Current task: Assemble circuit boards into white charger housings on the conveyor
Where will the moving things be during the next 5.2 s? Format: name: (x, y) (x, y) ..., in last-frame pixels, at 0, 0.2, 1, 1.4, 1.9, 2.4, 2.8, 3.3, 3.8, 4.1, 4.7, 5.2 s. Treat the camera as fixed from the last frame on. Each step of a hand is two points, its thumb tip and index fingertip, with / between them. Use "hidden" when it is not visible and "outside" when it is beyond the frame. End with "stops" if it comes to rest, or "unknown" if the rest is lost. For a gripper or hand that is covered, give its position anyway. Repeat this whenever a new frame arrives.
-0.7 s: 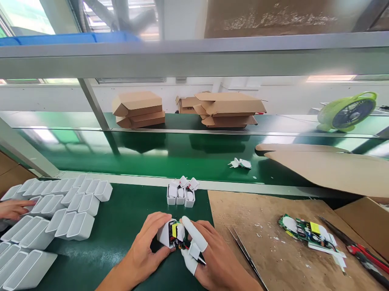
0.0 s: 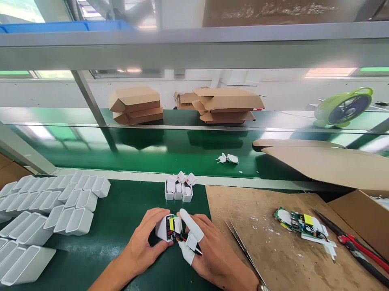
white charger housing: (162, 228) (163, 228) (165, 231) (174, 240) (177, 239) (180, 238) (177, 238) (176, 234) (174, 238) (179, 234) (181, 233) (177, 228)
circuit board with plug cap: (174, 227) (175, 227) (174, 229) (178, 237) (179, 238) (180, 238) (176, 233) (176, 231) (175, 231) (178, 227) (178, 225) (176, 223)
circuit board with plug cap: (232, 158) (232, 158) (232, 158) (232, 158) (209, 166) (281, 233) (282, 224) stops
left hand: (169, 237)/(170, 213) (169, 237)/(170, 214) (172, 239)/(173, 215) (177, 253)/(177, 221) unknown
right hand: (192, 239)/(179, 207) (191, 239)/(179, 206) (189, 242)/(173, 213) (209, 209)/(206, 184) (209, 170)/(211, 165) (271, 239)/(260, 224) (185, 261)/(175, 239) (190, 251)/(173, 236) (192, 255)/(173, 230) (197, 258)/(175, 228) (195, 250)/(177, 235) (183, 235)/(169, 227)

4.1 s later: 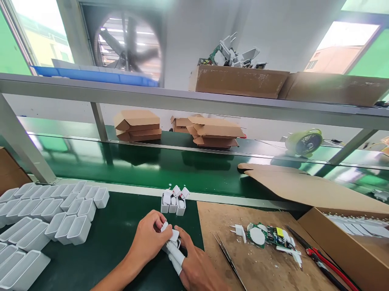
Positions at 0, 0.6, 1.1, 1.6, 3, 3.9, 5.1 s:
white charger housing: (171, 242) (172, 241) (170, 234) (171, 233) (171, 240) (173, 240) (163, 240)
left hand: (169, 225)/(158, 231) (171, 229)/(162, 234) (148, 214)/(149, 225) (155, 222)/(158, 227) (167, 252)/(166, 224) (168, 250)/(166, 223) (165, 245)/(161, 213)
right hand: (186, 269)/(167, 238) (184, 260)/(168, 246) (175, 242)/(163, 233) (177, 243)/(165, 232) (177, 232)/(170, 233) (178, 230)/(167, 234) (174, 258)/(166, 242)

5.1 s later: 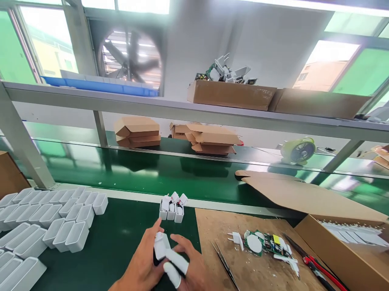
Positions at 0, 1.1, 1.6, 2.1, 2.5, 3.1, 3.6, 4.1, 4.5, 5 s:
white charger housing: (161, 247) (159, 214) stops
circuit board with plug cap: (253, 242) (253, 242) (227, 246) (198, 250) (162, 248) (166, 245) (169, 241) (162, 246) (162, 246) (161, 243)
white charger housing: hidden hidden (24, 240) (125, 243) (149, 239) (151, 241) stops
left hand: (162, 252)/(159, 219) (160, 202)/(156, 187) (50, 221)/(50, 204) (120, 255)/(123, 252) (145, 255)/(154, 230) unknown
right hand: (171, 266)/(164, 249) (212, 212)/(213, 198) unknown

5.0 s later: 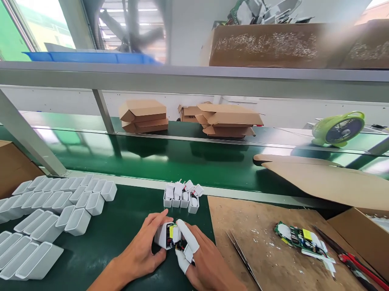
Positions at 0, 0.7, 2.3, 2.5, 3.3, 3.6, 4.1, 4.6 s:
circuit board with plug cap: (173, 234) (173, 240) hidden (173, 237) (173, 224) (175, 229) hidden hidden
white charger housing: (162, 235) (165, 240) hidden (173, 241) (173, 229) (174, 234) (181, 234) (180, 234)
left hand: (158, 246)/(168, 211) (166, 251)/(173, 216) unknown
right hand: (189, 256)/(175, 222) (179, 257)/(171, 224) unknown

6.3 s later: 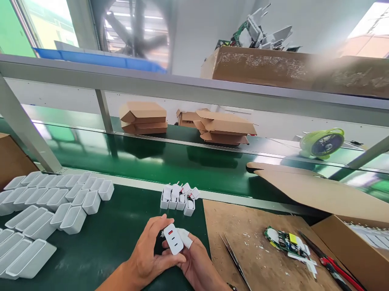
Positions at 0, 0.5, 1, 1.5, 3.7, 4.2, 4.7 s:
circuit board with plug cap: (175, 228) (174, 228) (177, 237) (159, 218) hidden hidden hidden
white charger housing: (173, 239) (171, 233) (172, 240) (156, 220) (159, 162) stops
left hand: (181, 256)/(170, 220) (168, 240)/(171, 214) (165, 242)/(175, 242) (159, 226)/(159, 220) (79, 215)/(81, 208) (42, 168)/(35, 164) unknown
right hand: (177, 233)/(170, 232) (176, 241)/(178, 233) (174, 245)/(175, 231) (191, 226)/(193, 218) unknown

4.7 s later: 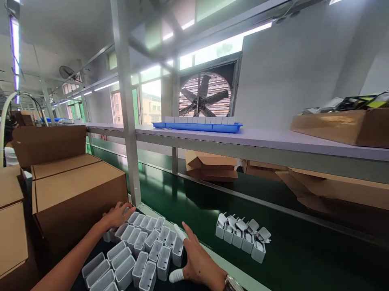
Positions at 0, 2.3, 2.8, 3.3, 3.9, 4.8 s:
bunch of empty white housings: (140, 230) hidden hidden (168, 288) stops

